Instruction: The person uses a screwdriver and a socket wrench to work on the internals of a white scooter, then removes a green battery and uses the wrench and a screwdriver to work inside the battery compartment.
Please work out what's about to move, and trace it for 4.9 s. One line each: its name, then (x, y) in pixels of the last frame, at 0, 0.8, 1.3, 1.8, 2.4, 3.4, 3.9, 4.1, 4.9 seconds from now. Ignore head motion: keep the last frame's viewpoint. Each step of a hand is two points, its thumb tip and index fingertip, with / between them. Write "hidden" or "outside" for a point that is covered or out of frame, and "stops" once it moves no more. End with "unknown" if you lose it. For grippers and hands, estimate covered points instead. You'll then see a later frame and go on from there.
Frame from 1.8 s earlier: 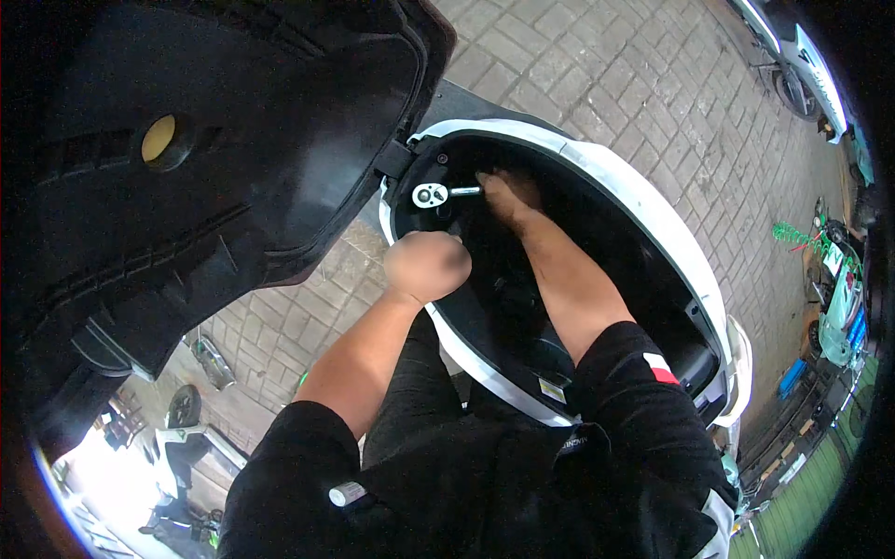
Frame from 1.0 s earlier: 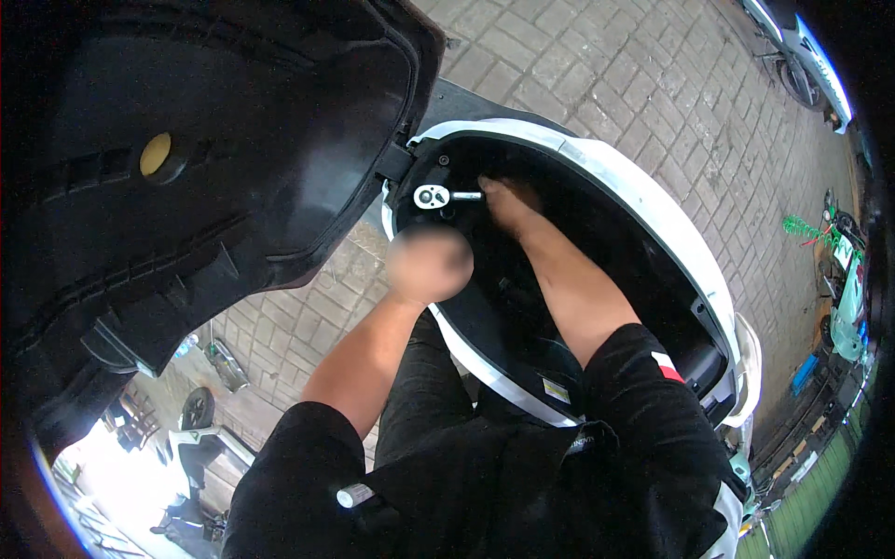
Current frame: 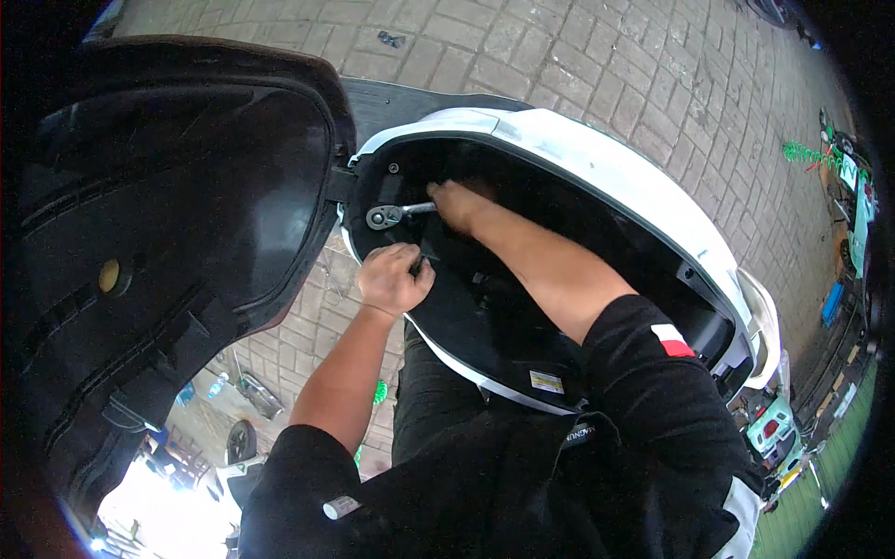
chrome ratchet wrench with black and green grip: (404, 211) (414, 201) (404, 219) (431, 182) (429, 173) (434, 165) (435, 166) (442, 169) (430, 178)
left hand: (428, 259)/(415, 260) (432, 262)/(419, 261) (436, 260)/(425, 258) (438, 257)/(429, 255) (442, 257)/(434, 255) (443, 257)/(434, 254) (441, 258)/(432, 255) stops
right hand: (441, 201)/(436, 197) (432, 178)/(439, 186) (410, 230)/(408, 201) (418, 193)/(438, 169) (417, 182)/(442, 166) (439, 170)/(448, 154) (442, 169)/(442, 150) (449, 172)/(455, 154) (445, 187)/(448, 175)

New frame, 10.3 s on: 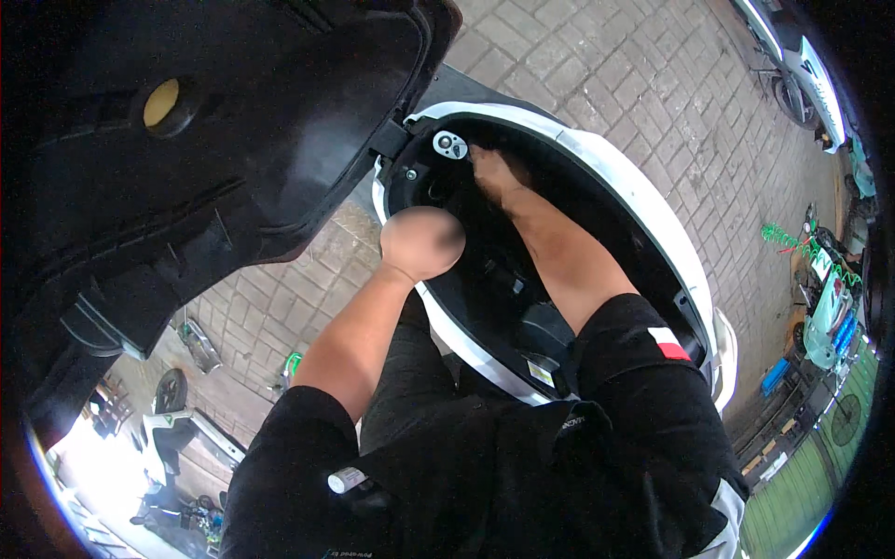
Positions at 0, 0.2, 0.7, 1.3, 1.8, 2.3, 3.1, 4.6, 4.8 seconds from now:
right hand: (472, 157)/(468, 155) (465, 168)/(463, 158) (447, 180)/(447, 156) (461, 166)/(461, 162) (460, 171)/(470, 167) (454, 171)/(457, 172) (470, 163)/(479, 160) (467, 152)/(478, 156) (463, 156)/(474, 157)

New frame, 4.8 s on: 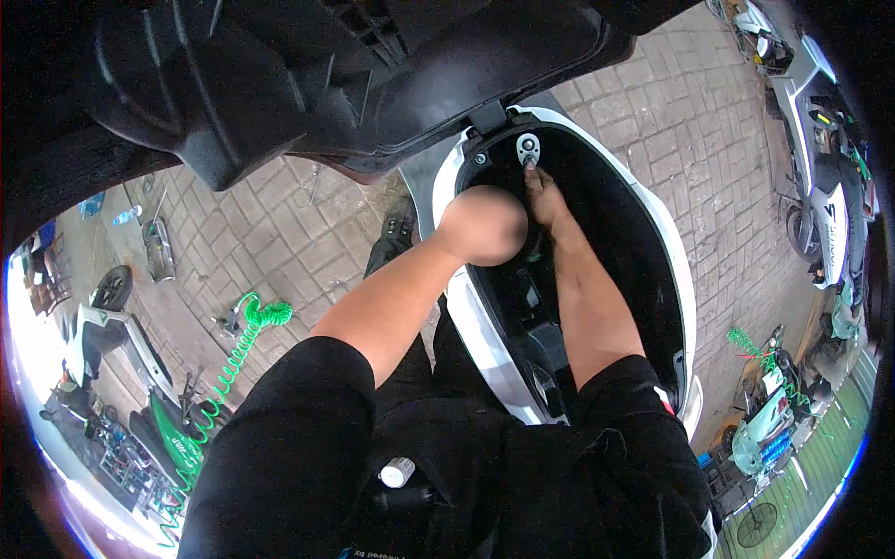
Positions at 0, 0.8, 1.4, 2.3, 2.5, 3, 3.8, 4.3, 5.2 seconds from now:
chrome ratchet wrench with black and green grip: (530, 162) (531, 161) (534, 159) (523, 329) (423, 361) (202, 363) (157, 311) hidden hidden
left hand: (513, 236)/(507, 226) (514, 237)/(507, 227) (508, 234)/(499, 225) (449, 282)/(456, 269) (390, 365)/(400, 340) (206, 356)/(206, 327) (165, 308)/(169, 311) (132, 258)/(136, 264) (110, 76)/(112, 82)
right hand: (528, 162)/(530, 168) (531, 161)/(531, 170) (534, 159)/(541, 168) (512, 361)/(513, 337) (419, 394)/(424, 357) (216, 393)/(203, 366) (250, 165)/(272, 150) (116, 116)/(129, 101) outside

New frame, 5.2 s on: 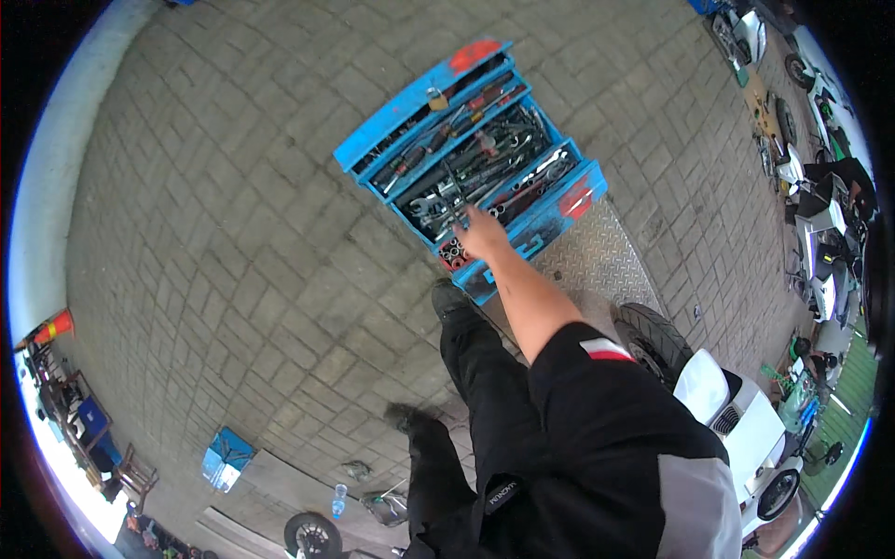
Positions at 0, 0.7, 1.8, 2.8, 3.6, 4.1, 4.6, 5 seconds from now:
chrome ratchet wrench with black and green grip: hidden hidden (418, 484) (634, 493) (660, 467) (657, 416) (662, 416) (672, 412)
black T-handle socket wrench: (459, 193) (454, 182) (550, 517) (597, 553) (625, 526) (621, 516) stops
left hand: (400, 500)/(397, 497) (396, 479)/(393, 479) (412, 468)/(396, 447) (624, 489)/(625, 477) (650, 463)/(646, 456) (667, 386)/(669, 376) (666, 389)/(670, 385) (663, 399)/(665, 392)
right hand: (454, 229)/(468, 213) (449, 204)/(450, 206) (540, 515)/(541, 510) (592, 551)/(585, 546) (620, 526)/(617, 523) (611, 526)/(611, 525) stops

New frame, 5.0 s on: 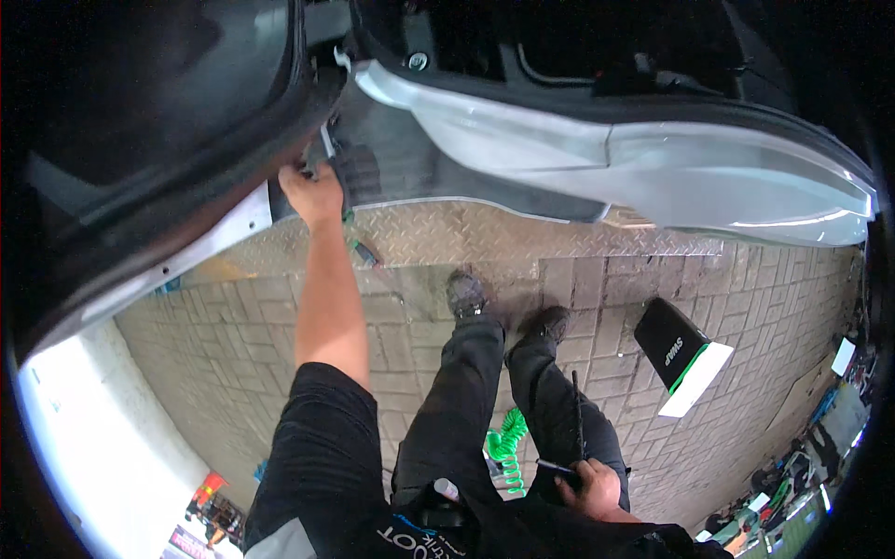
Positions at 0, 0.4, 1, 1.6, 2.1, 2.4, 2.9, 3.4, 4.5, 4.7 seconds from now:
black T-handle socket wrench: (580, 450) (601, 448) (602, 440) (576, 447) (597, 459) (847, 346) outside outside outside (366, 26)
screwdriver with black and green handle: (375, 264) (375, 264) (362, 269) (348, 145) hidden hidden hidden hidden hidden hidden
left hand: (316, 165)/(294, 160) (408, 303)/(396, 302) (388, 304)/(382, 304) (350, 196)/(342, 194) (446, 346)/(443, 302) (590, 368)/(645, 248) outside (391, 9)/(407, 3) (407, 24)/(396, 18) outside/(360, 8)
right hand: (558, 482)/(576, 476) (583, 486)/(597, 474) (588, 484)/(601, 468) (564, 473)/(578, 463) (591, 474)/(596, 454) unknown

